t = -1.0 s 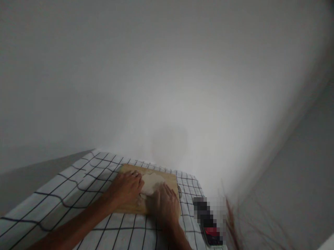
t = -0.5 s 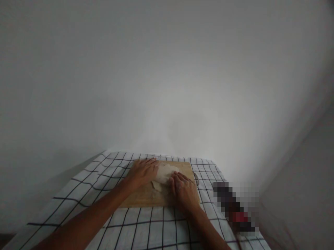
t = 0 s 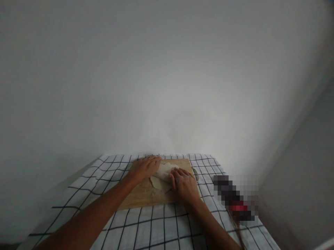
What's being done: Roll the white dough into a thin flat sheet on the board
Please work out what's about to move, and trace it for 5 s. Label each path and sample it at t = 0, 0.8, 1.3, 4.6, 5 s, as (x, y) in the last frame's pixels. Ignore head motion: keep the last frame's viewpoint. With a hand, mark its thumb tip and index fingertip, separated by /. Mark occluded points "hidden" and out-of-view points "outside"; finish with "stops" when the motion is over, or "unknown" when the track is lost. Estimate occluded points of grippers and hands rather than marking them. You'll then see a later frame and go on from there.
wooden rolling pin: (164, 176) (155, 190) (175, 163) (182, 157) (163, 183)
right hand: (171, 176)/(170, 174) (162, 200)/(163, 186) (184, 174)/(186, 173) (187, 169)/(188, 168) (171, 190)/(174, 185)

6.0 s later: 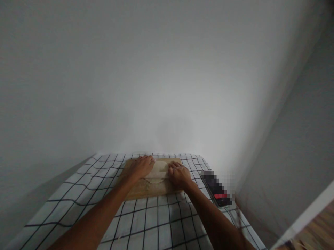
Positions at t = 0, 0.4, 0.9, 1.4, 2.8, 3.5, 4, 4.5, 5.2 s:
wooden rolling pin: (160, 175) (157, 172) (157, 170) (158, 170) (158, 174) (159, 180) (157, 181) (159, 174) (160, 168)
left hand: (154, 161)/(153, 161) (152, 155)/(150, 160) stops
right hand: (171, 168)/(169, 168) (168, 163)/(167, 162) (168, 161)/(166, 161) unknown

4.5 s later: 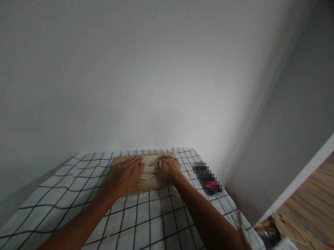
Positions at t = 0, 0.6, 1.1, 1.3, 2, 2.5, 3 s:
wooden rolling pin: (150, 169) (152, 164) (150, 161) (151, 161) (151, 164) (151, 168) (149, 174)
left hand: (141, 166)/(144, 161) (142, 157)/(144, 157) (143, 152)/(143, 152) (144, 152)/(143, 153) unknown
right hand: (160, 160)/(159, 162) (159, 153)/(160, 155) (159, 148)/(162, 150) (159, 148)/(161, 149) (159, 156)/(159, 156) (160, 159)/(160, 159) (160, 166)/(161, 166)

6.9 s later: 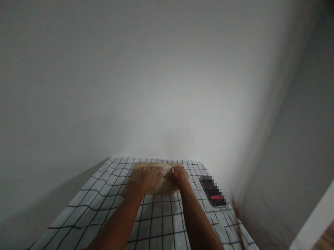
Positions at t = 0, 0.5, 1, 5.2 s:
wooden rolling pin: (164, 178) (165, 183) (166, 189) (165, 176)

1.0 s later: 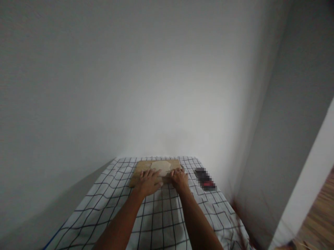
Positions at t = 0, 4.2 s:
wooden rolling pin: (165, 180) (163, 170)
left hand: (161, 183)/(160, 171) (162, 171)/(163, 165)
right hand: (174, 172)/(173, 174) (165, 166)/(168, 162)

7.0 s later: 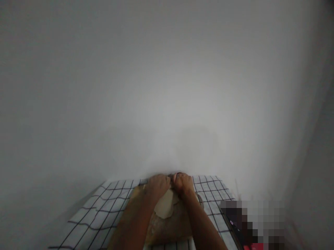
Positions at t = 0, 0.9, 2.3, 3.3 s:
wooden rolling pin: (170, 181) (173, 211) (189, 176) (168, 204)
left hand: (166, 179)/(167, 180) (166, 216)/(172, 202) (169, 216)/(171, 215) (144, 202)/(148, 193)

